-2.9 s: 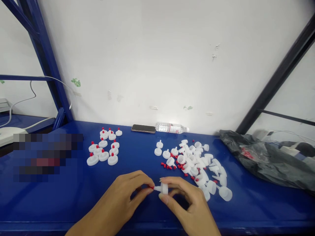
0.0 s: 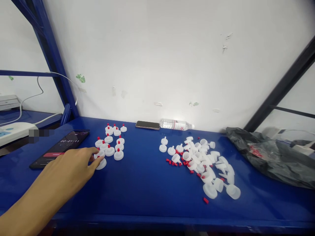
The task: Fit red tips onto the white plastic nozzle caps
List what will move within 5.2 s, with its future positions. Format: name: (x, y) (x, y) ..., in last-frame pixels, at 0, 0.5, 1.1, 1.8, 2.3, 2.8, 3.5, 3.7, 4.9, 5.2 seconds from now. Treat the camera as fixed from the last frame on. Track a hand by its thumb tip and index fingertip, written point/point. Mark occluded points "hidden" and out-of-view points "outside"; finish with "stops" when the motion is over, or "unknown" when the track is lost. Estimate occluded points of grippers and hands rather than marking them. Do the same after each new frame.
white nozzle cap: (210, 190) (210, 190) (210, 190) (223, 190) (164, 186) (159, 186) (163, 184) (163, 182) (110, 166) (110, 166)
small red tip: hidden hidden hidden hidden (151, 173) (154, 178) (153, 181) (154, 179) (108, 159) (108, 159)
left hand: (100, 154)/(97, 157) (128, 163)/(128, 170) (164, 158)/(166, 157) (157, 157)/(158, 163) (152, 172)/(151, 174) (157, 179)/(158, 183) (146, 177)/(151, 193) (151, 176)/(156, 191) (109, 159)/(103, 168) (109, 154)/(103, 166)

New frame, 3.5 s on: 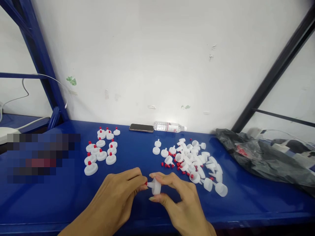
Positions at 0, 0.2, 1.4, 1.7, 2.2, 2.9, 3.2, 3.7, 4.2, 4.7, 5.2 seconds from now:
white nozzle cap: (156, 186) (156, 185) (102, 171) stops
small red tip: (146, 184) (146, 182) (100, 164) stops
white nozzle cap: hidden hidden hidden hidden hidden (207, 181) (205, 181) (196, 180) (184, 178) (163, 184) (162, 192)
small red tip: (197, 199) (197, 199) (197, 199) (197, 199) (197, 199) (184, 190) (178, 189) (167, 185) (154, 182) (152, 183) (154, 189)
left hand: (139, 180)/(144, 196) (143, 179)/(149, 194) (101, 163)/(95, 174) (101, 159)/(94, 172) (151, 182)/(155, 188) (181, 198)/(187, 200) (157, 185)/(162, 190) (153, 184)/(161, 186) (153, 181)/(157, 184) (156, 183)/(157, 185) (145, 186)/(155, 195)
right hand: (153, 194)/(152, 182) (152, 193)/(152, 179) (155, 184)/(150, 180) (158, 183)/(152, 181) (206, 178)/(204, 175) (196, 178)/(194, 172) (194, 179)/(189, 171) (200, 176)/(184, 173) (182, 184)/(183, 165) (161, 193)/(160, 175) (157, 199)/(153, 182)

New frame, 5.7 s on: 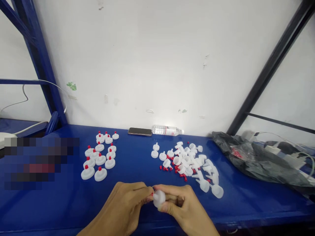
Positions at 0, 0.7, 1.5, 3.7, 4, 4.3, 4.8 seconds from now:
white nozzle cap: (159, 199) (106, 185) hidden (111, 163) stops
small red tip: (153, 195) (104, 179) hidden (112, 157) stops
white nozzle cap: hidden hidden hidden (161, 176) (164, 176) (165, 176) (157, 185)
small red tip: hidden hidden hidden hidden hidden (139, 190) (144, 179)
left hand: (143, 193)/(150, 208) (103, 176)/(99, 187) (107, 158)/(109, 158) unknown
right hand: (153, 206)/(148, 190) (159, 189)/(153, 181) (164, 187)/(158, 187) (162, 183)/(159, 174) (162, 182)/(158, 165) (165, 179)/(160, 169) (158, 191)/(154, 179)

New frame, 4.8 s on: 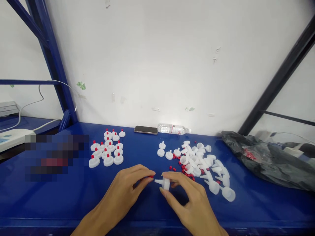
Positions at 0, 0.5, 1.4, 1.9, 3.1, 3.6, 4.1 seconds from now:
white nozzle cap: (165, 184) (165, 185) (164, 189) hidden (103, 164) stops
small red tip: (151, 177) (155, 181) (156, 185) hidden (102, 158) stops
left hand: (150, 177)/(157, 178) (154, 182)/(162, 175) (156, 185)/(161, 193) unknown
right hand: (165, 190)/(162, 177) (164, 191)/(162, 180) (162, 197)/(159, 184) (163, 194)/(156, 185) (193, 171)/(189, 167) (193, 171)/(192, 171) (195, 170)/(195, 171)

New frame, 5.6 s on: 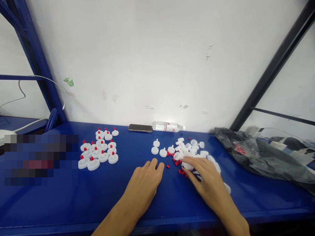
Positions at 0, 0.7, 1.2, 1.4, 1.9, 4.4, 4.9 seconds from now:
white nozzle cap: (188, 165) (182, 167) (164, 180) (164, 181) (163, 184) (102, 168) (102, 168)
small red tip: hidden hidden (148, 176) (150, 179) (152, 182) (101, 162) (101, 162)
left hand: (156, 172)/(158, 172) (154, 175)/(159, 176) (151, 175)/(155, 175) (153, 178)/(158, 178) (151, 181)/(157, 186) unknown
right hand: (186, 169)/(181, 160) (178, 171)/(181, 168) (159, 187)/(158, 175) (158, 189)/(159, 176) (156, 194)/(158, 180) (180, 162)/(178, 156) (180, 160)/(180, 152)

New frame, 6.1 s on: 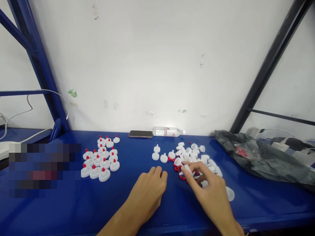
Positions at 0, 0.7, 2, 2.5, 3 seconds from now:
white nozzle cap: (188, 170) (163, 189) (165, 192) (166, 195) (167, 200)
small red tip: hidden hidden (156, 192) (156, 195) (159, 201)
left hand: (157, 182)/(162, 184) (147, 178)/(148, 184) (157, 190)/(161, 199) (148, 198)/(152, 212) (148, 202)/(155, 215)
right hand: (184, 169)/(190, 174) (158, 190)/(156, 187) (160, 198)/(159, 185) (159, 206)/(158, 186) (158, 217)/(159, 192)

